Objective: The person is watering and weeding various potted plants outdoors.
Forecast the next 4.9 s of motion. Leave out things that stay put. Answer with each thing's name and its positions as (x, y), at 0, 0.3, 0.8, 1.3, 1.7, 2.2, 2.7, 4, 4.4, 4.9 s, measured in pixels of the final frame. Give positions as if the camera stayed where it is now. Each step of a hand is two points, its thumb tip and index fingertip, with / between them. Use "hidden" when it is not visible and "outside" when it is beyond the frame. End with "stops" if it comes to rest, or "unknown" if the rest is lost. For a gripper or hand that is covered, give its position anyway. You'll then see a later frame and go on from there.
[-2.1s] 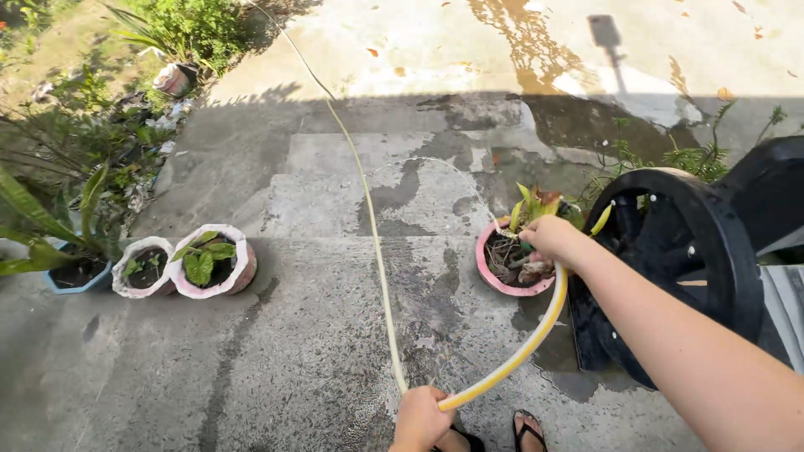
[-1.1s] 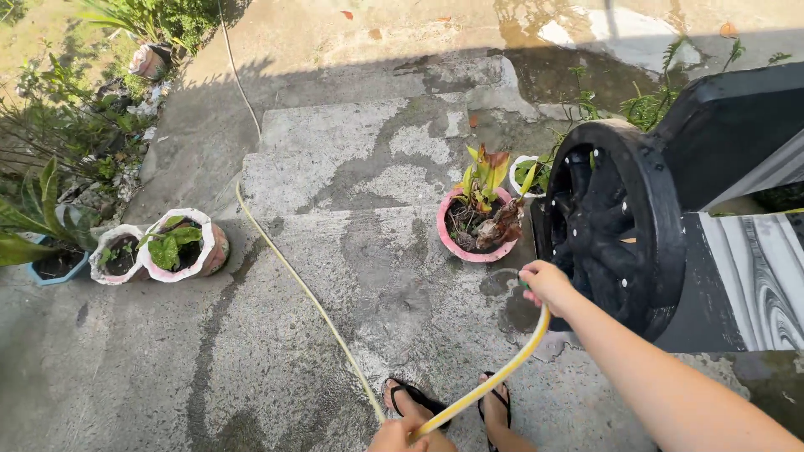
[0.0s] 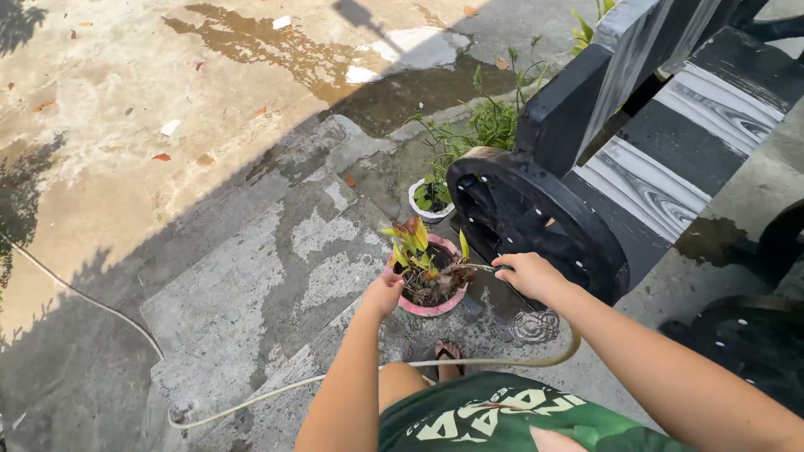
yellow garden hose: (515, 363) (487, 296) (416, 261) (398, 241) (412, 273) (391, 289) (371, 259) (379, 222) (369, 228) (364, 232)
left hand: (402, 285)/(399, 282) (389, 227)/(387, 226) (390, 212)/(390, 215) (412, 217)/(413, 221) (420, 219)/(421, 222) (421, 209)/(413, 213) (415, 204)/(417, 207) (423, 196)/(423, 197) (411, 195)/(411, 196) (410, 190)/(409, 194)
right hand: (498, 277)/(495, 265) (474, 219)/(474, 212) (437, 219)/(440, 212) (406, 201)/(412, 194) (416, 213)/(422, 208) (406, 197)/(414, 194) (398, 176)/(409, 175) (393, 165)/(403, 164) (397, 158)/(408, 160) (387, 157)/(399, 157)

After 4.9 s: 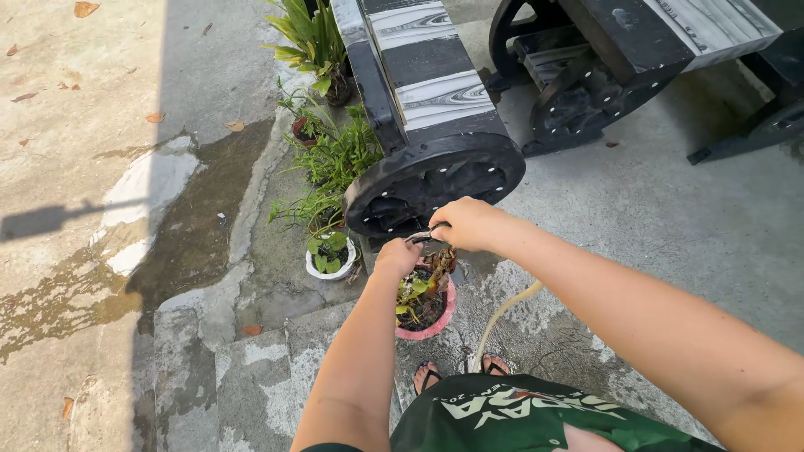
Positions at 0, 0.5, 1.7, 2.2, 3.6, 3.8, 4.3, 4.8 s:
yellow garden hose: (507, 305) (512, 299) (515, 296) (487, 298) (515, 317) (515, 315) (515, 325) (523, 316)
left hand: (420, 246)/(415, 250) (406, 249)/(400, 241) (416, 256)/(415, 261) (383, 263)/(386, 267) (425, 279)/(420, 268) (436, 269)/(432, 259) (441, 261)/(438, 256) (439, 256)/(434, 250)
right hand: (435, 241)/(431, 230) (437, 236)/(434, 225) (441, 244)/(435, 236) (410, 252)/(404, 243) (499, 289)/(491, 273) (495, 284)/(484, 265) (488, 289)/(478, 272) (487, 274)/(479, 258)

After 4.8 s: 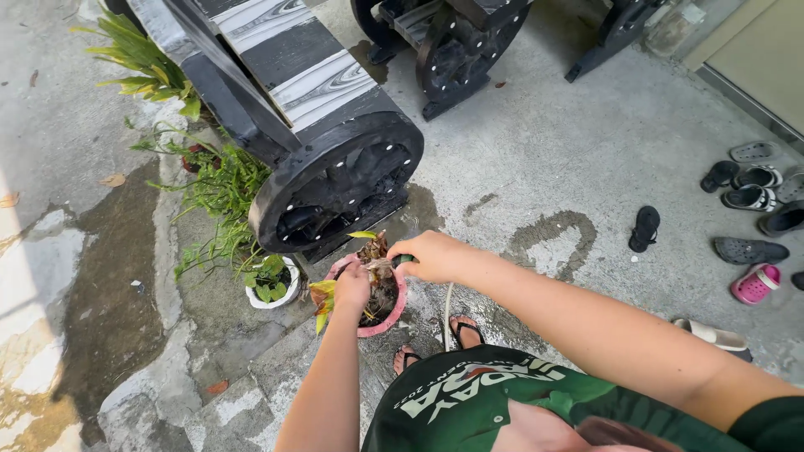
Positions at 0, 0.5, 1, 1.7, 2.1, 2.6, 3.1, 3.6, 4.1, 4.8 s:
yellow garden hose: (448, 304) (453, 302) (449, 299) (441, 284) (433, 288) (441, 296) (436, 299) (446, 300) (432, 304) (425, 283)
left hand: (364, 266)/(359, 261) (364, 266)/(360, 261) (367, 267)/(365, 269) (372, 263)/(371, 264) (372, 266)/(370, 267) (369, 269)/(369, 271) (365, 276)/(363, 278) (345, 266)/(344, 268) (344, 270)/(341, 271) (337, 238)/(336, 243)
right hand: (401, 278)/(390, 263) (401, 273)/(390, 262) (403, 274)/(393, 264) (399, 273)/(386, 267) (396, 278)/(384, 269) (400, 280)/(390, 270) (374, 278)/(365, 270) (359, 271)/(355, 264) (353, 286)/(346, 277) (345, 245)/(340, 240)

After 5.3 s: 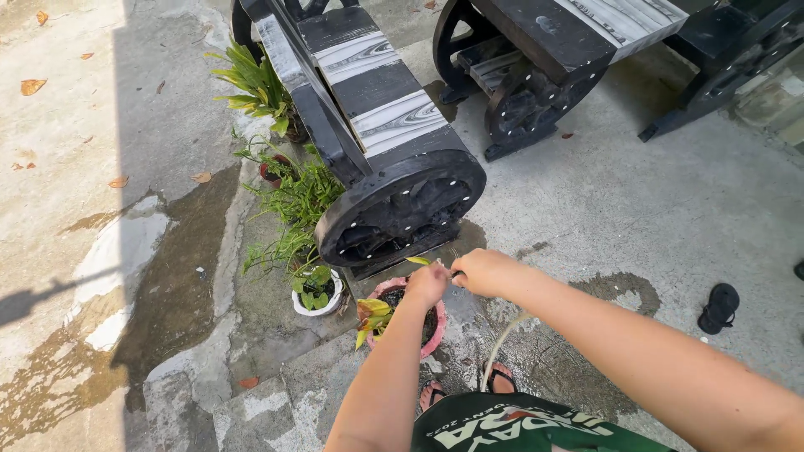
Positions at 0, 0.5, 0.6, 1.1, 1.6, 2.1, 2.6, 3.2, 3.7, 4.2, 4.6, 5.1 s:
yellow garden hose: (505, 335) (464, 330) (463, 320) (472, 333) (447, 343) (459, 337) (470, 333) (482, 335) (454, 320) (465, 345) (469, 352) (483, 335)
left hand: (442, 274)/(443, 272) (377, 295)/(373, 292) (376, 272)/(375, 273) (382, 284)/(379, 280) (342, 305)/(345, 306) (377, 311)/(377, 317) (376, 280)/(374, 285) (405, 279)/(408, 270) (360, 272)/(357, 269) (395, 324)/(394, 324) (402, 320)/(401, 318) (390, 268)/(389, 270)
right hand: (455, 283)/(452, 273) (387, 292)/(382, 282) (388, 276)/(385, 267) (378, 290)/(373, 280) (358, 313)/(355, 303) (394, 311)/(390, 300) (382, 290)/(377, 281) (409, 290)/(405, 282) (378, 278)/(378, 268) (419, 323)/(418, 313) (417, 329)/(415, 318) (396, 288)/(396, 284)

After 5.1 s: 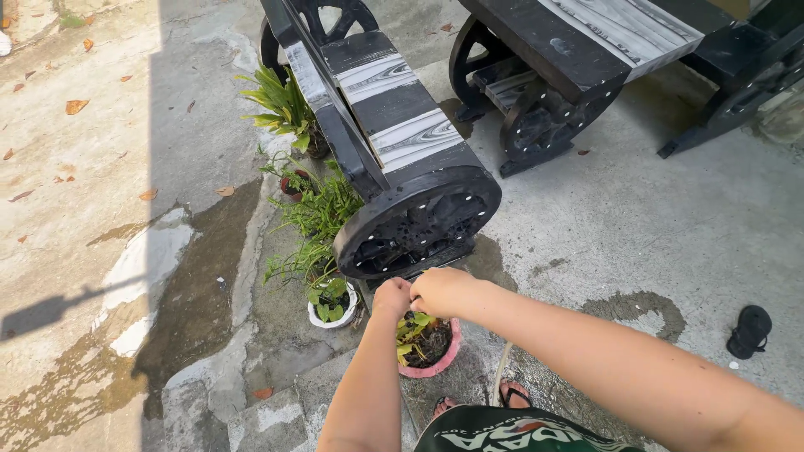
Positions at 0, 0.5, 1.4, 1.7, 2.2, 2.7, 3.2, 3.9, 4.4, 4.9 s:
yellow garden hose: (505, 357) (499, 339) (514, 304) (507, 337) (589, 412) (585, 444) outside outside outside outside
left hand: (411, 286)/(409, 288) (399, 292)/(400, 295) (408, 329)/(397, 323) (416, 429)/(414, 429) outside outside outside outside outside outside
right hand: (418, 307)/(417, 302) (442, 278)/(444, 274) (442, 333)/(432, 334) (467, 415)/(453, 427) outside outside outside outside outside outside

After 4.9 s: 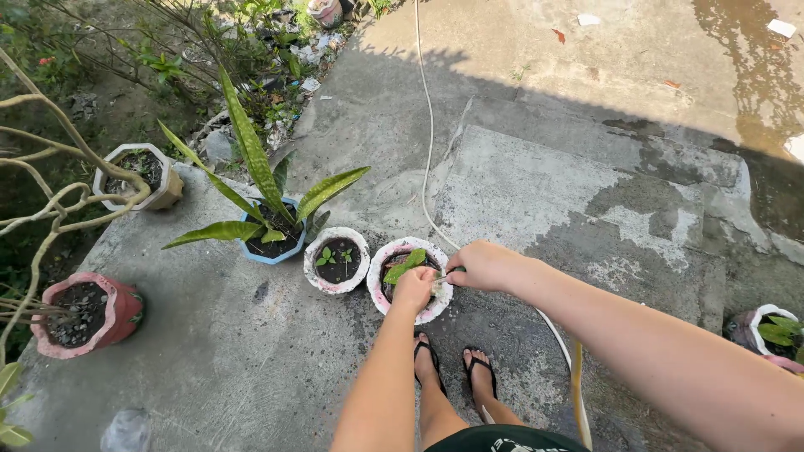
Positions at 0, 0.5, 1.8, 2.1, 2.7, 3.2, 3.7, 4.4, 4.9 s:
yellow garden hose: (577, 377) (589, 374) (586, 366) (584, 352) (577, 351) (585, 354) (579, 339) (573, 347) (554, 351)
left hand: (432, 272)/(433, 274) (438, 275)/(435, 270) (431, 269)/(430, 277) (436, 275)/(433, 268) (439, 264)/(438, 260) (446, 268)/(443, 264) (446, 262)/(444, 258) (437, 266)/(434, 268) (431, 256)/(430, 267)

